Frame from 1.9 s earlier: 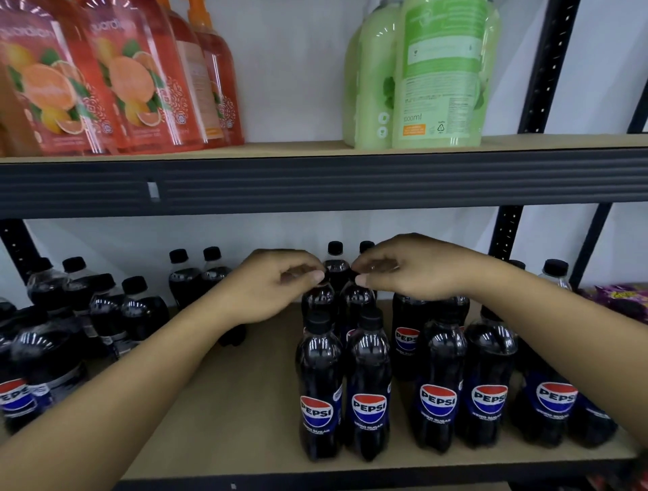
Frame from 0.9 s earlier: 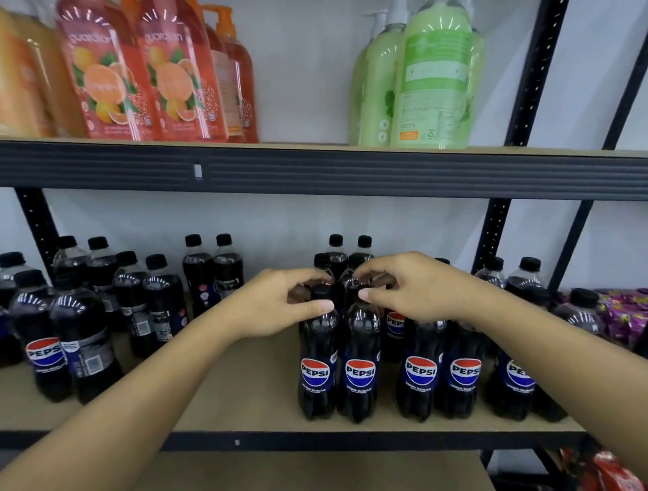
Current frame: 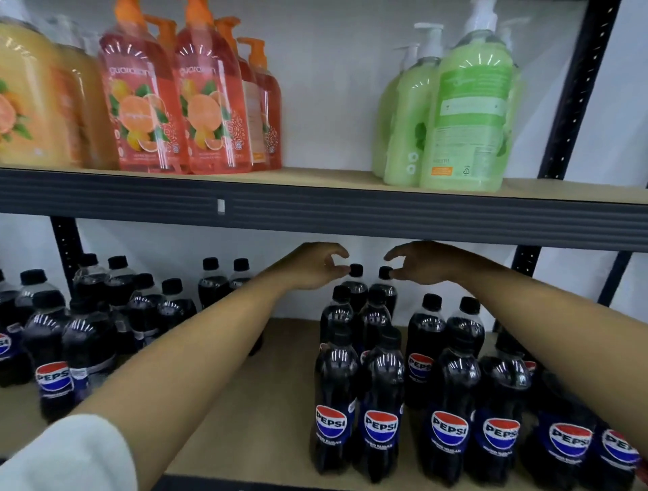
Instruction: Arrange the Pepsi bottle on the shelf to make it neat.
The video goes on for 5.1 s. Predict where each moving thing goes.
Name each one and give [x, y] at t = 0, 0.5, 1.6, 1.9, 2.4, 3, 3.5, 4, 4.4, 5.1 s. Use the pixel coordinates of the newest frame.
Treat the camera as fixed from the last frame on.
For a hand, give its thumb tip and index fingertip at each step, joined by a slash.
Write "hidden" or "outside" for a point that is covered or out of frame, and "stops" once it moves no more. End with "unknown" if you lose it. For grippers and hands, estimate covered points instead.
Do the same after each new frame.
Pepsi bottle with black cap: [354, 294] [346, 292] [235, 357] [207, 381] [195, 381] [212, 375] [221, 375] [224, 377] [224, 380] [228, 384]
Pepsi bottle with black cap: [385, 294] [372, 292] [264, 346] [241, 379] [221, 386] [245, 380] [252, 380] [257, 383] [263, 384] [264, 390]
left hand: [350, 267]/[349, 255] [357, 279]/[353, 269] [248, 305]/[241, 290] [213, 322]/[212, 308] [204, 349]/[210, 313] [194, 394]/[214, 377] [196, 433]/[214, 387] [195, 430]/[207, 390] [199, 435]/[209, 390] [197, 449]/[211, 394]
right hand: [387, 271]/[386, 256] [372, 277]/[375, 269] [266, 300]/[262, 293] [233, 320]/[243, 307] [224, 320]/[238, 313] [231, 408]/[261, 378] [225, 434]/[261, 388] [227, 437]/[264, 394] [233, 444]/[267, 398] [241, 452]/[265, 406]

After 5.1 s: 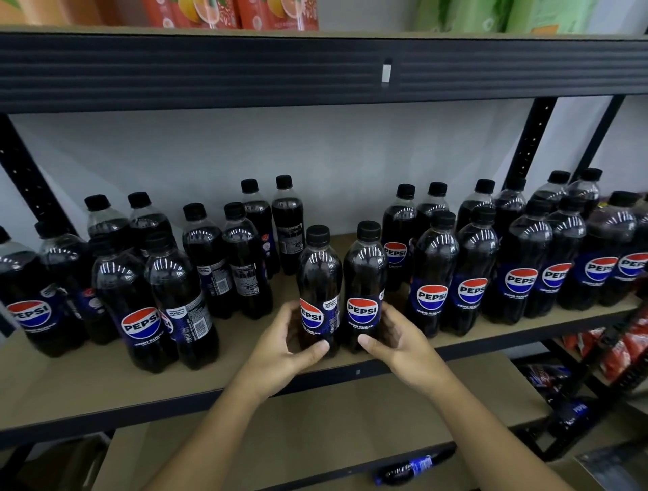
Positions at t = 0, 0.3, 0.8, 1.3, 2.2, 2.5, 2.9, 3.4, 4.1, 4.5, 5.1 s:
Pepsi bottle with black cap: [257, 225] [257, 225] [257, 225] [257, 225] [257, 225] [257, 225] [257, 225] [262, 227] [306, 229] [301, 231] [306, 235]
Pepsi bottle with black cap: [289, 225] [289, 225] [289, 225] [289, 225] [289, 225] [289, 225] [289, 225] [291, 223] [341, 223] stops
left hand: [328, 346]/[311, 304] [335, 352]/[314, 308] [331, 358]/[313, 308] [335, 362]/[314, 310] [304, 259]/[293, 213] [277, 200]/[276, 171] [255, 179]/[252, 161] [260, 189]/[262, 184] [310, 198]/[318, 193] [316, 199]/[310, 182] [310, 200]/[312, 192]
right hand: [359, 341]/[364, 303] [356, 344]/[371, 306] [358, 348]/[373, 308] [361, 344]/[372, 304] [363, 238]/[372, 193] [320, 179]/[310, 164] [284, 183]/[282, 163] [279, 189]/[282, 182] [347, 194]/[335, 190] [328, 196]/[328, 182] [338, 200]/[336, 194]

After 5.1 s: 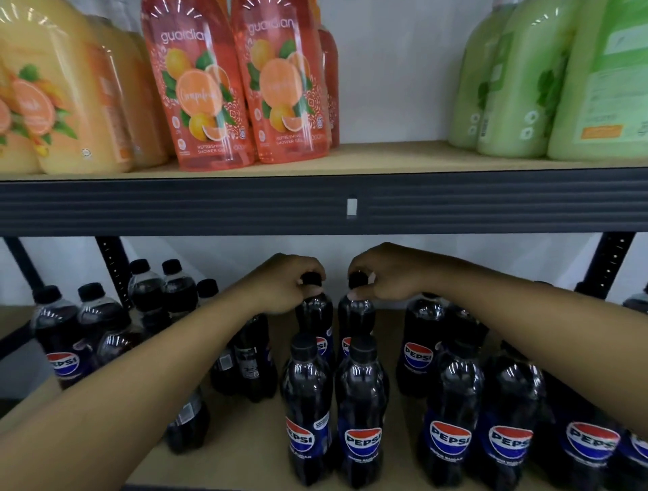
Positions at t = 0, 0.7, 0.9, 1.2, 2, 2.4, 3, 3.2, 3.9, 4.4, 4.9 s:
Pepsi bottle with black cap: [119, 342] [119, 342] [119, 342] [119, 342] [119, 342] [119, 342] [119, 342] [119, 342] [162, 390] [191, 393] [194, 390]
Pepsi bottle with black cap: [184, 405] [184, 405] [184, 405] [184, 405] [184, 405] [184, 405] [184, 405] [184, 405] [210, 396] [234, 397] [234, 396]
left hand: [319, 288]/[324, 278] [327, 290]/[331, 283] [331, 290]/[335, 279] [327, 295]/[332, 268] [314, 381]/[323, 340] [279, 368]/[288, 312] [58, 381]/[66, 340] [86, 410]/[73, 350] [145, 430]/[148, 385] [170, 447]/[179, 410] [173, 471]/[183, 414]
right hand: [347, 293]/[350, 283] [351, 293]/[356, 290] [351, 295]/[351, 282] [353, 290]/[342, 262] [343, 363]/[341, 353] [296, 339]/[280, 309] [134, 398]/[162, 338] [133, 431]/[186, 355] [190, 445]/[225, 397] [212, 465]/[246, 422] [203, 471]/[246, 421]

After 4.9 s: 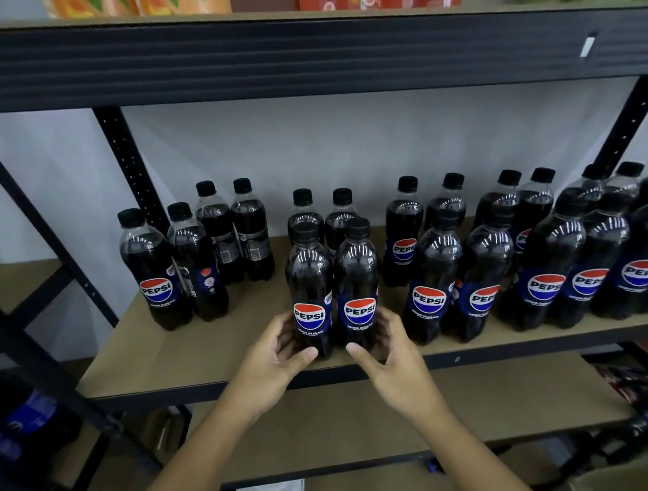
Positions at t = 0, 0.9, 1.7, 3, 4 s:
Pepsi bottle with black cap: [305, 216] [305, 216] [305, 216] [303, 230] [309, 235]
left hand: [315, 355]/[303, 313] [310, 355]/[302, 314] [297, 195]/[298, 169] [312, 208]/[311, 194] [306, 206]/[317, 188]
right hand: [349, 347]/[369, 307] [348, 348]/[367, 310] [343, 167]/[337, 159] [334, 206]/[326, 192] [331, 204]/[336, 193]

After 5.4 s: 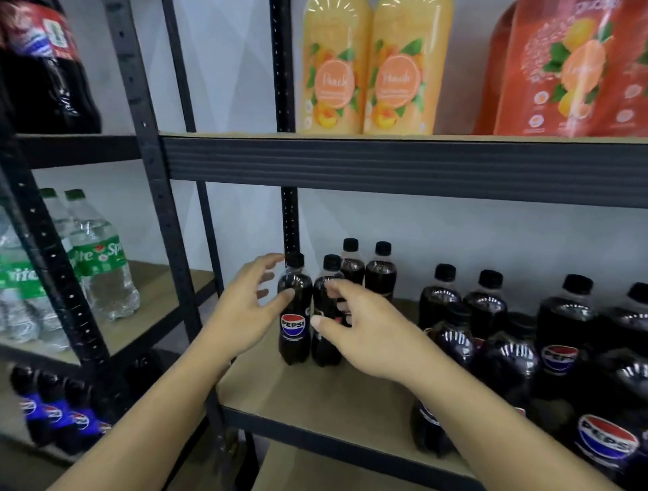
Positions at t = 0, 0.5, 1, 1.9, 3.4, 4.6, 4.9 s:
Pepsi bottle with black cap: [294, 311] [292, 308] [282, 336] [284, 339] [287, 343] [279, 352] [279, 352]
Pepsi bottle with black cap: [328, 312] [328, 309] [325, 339] [329, 343] [331, 349] [322, 358] [322, 358]
left hand: [292, 291]/[285, 255] [297, 320]/[286, 290] [288, 373]/[282, 334] [286, 397]/[272, 350] [286, 412]/[269, 361] [298, 262]/[311, 249] [342, 243]/[348, 231]
right hand: [312, 314]/[324, 273] [308, 324]/[338, 300] [310, 373]/[327, 333] [310, 394]/[334, 356] [308, 409]/[337, 361] [335, 283]/[330, 272] [356, 250]/[363, 244]

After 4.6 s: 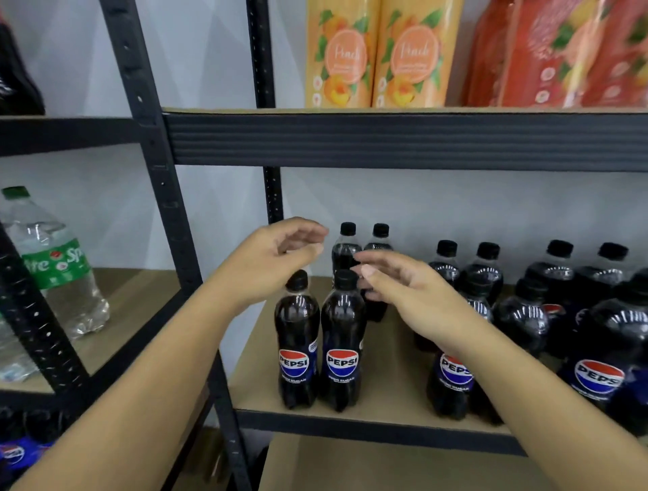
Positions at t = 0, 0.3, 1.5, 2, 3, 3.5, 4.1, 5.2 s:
Pepsi bottle with black cap: [441, 275] [441, 275] [441, 275] [441, 275] [441, 275] [441, 275] [447, 278] [459, 298]
Pepsi bottle with black cap: [484, 269] [484, 269] [484, 269] [484, 269] [484, 269] [484, 269] [491, 280] [502, 278]
Pepsi bottle with black cap: [346, 253] [346, 253] [314, 276] [314, 276] [315, 279] [315, 279] hidden hidden
Pepsi bottle with black cap: [378, 268] [378, 268] [351, 271] [349, 270] [356, 284] stops
left hand: [319, 250]/[331, 234] [351, 227]/[353, 215] [333, 249]/[305, 242] [318, 247]/[319, 239] [326, 230]/[337, 218] [424, 241]/[427, 227] [445, 261]/[443, 252] [475, 264]/[475, 257]
right hand: [363, 267]/[352, 256] [369, 233]/[370, 226] [347, 251]/[335, 240] [342, 249]/[344, 245] [355, 238]/[345, 229] [463, 229]/[451, 219] [482, 256]/[478, 250] [513, 258]/[492, 251]

